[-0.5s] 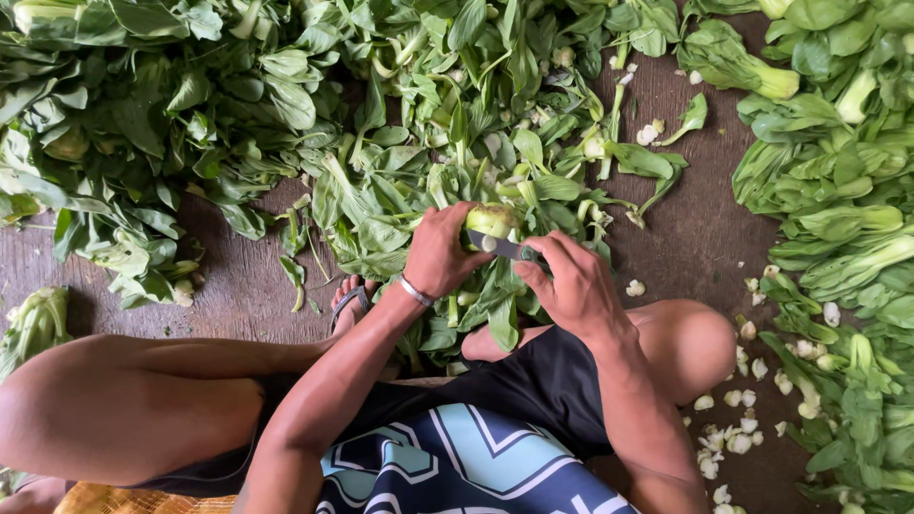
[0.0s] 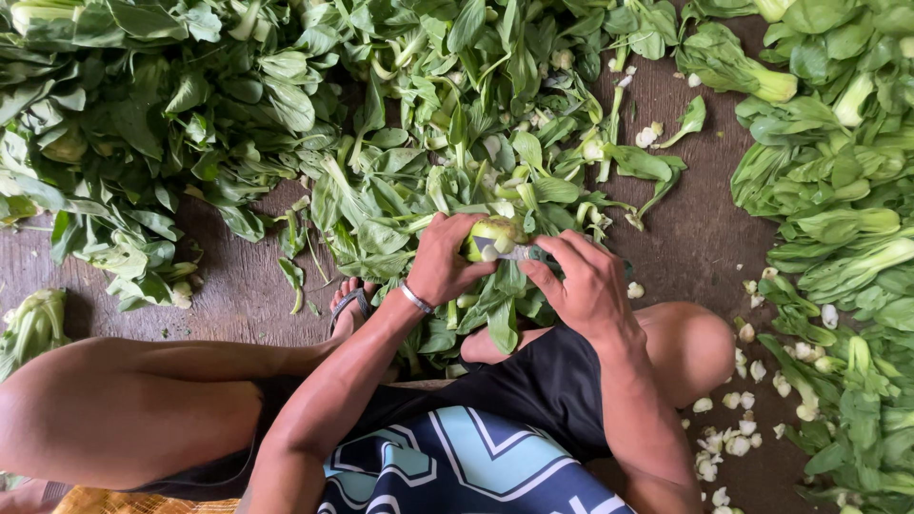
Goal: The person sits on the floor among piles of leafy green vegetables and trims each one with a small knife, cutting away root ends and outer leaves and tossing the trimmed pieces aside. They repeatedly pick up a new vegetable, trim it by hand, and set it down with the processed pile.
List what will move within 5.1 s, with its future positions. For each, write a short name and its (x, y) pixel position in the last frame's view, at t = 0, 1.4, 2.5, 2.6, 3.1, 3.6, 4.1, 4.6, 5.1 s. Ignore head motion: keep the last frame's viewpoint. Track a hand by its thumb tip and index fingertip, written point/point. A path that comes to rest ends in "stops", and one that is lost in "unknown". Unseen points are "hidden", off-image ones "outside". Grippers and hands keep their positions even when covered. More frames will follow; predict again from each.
teal utility knife: (523, 253) (744, 261) (668, 211) (656, 211) (539, 222) (570, 239) (556, 220) (481, 254) (487, 265)
bok choy with yellow-green base: (491, 238) (764, 123) hidden hidden hidden hidden hidden hidden hidden
pale green bok choy: hidden hidden (276, 69) (265, 62) (452, 177) (388, 231) (372, 231) (436, 229) (452, 242)
dark-leaved bok choy: hidden hidden hidden hidden (442, 45) (472, 193) stops
left hand: (492, 271)/(486, 218) (356, 223)/(324, 210) (290, 79)/(292, 64) (276, 90)/(285, 66) (416, 115)/(407, 86) (376, 233)/(357, 233) (419, 249)/(413, 203) (454, 265)/(439, 207) (462, 280)/(452, 220)
right hand: (521, 264)/(537, 241) (822, 232)/(784, 247) (658, 192)/(656, 172) (647, 192)/(643, 171) (533, 189)/(523, 193) (552, 208)/(562, 194) (544, 214)/(538, 198) (474, 262)/(484, 247) (482, 272)/(496, 253)

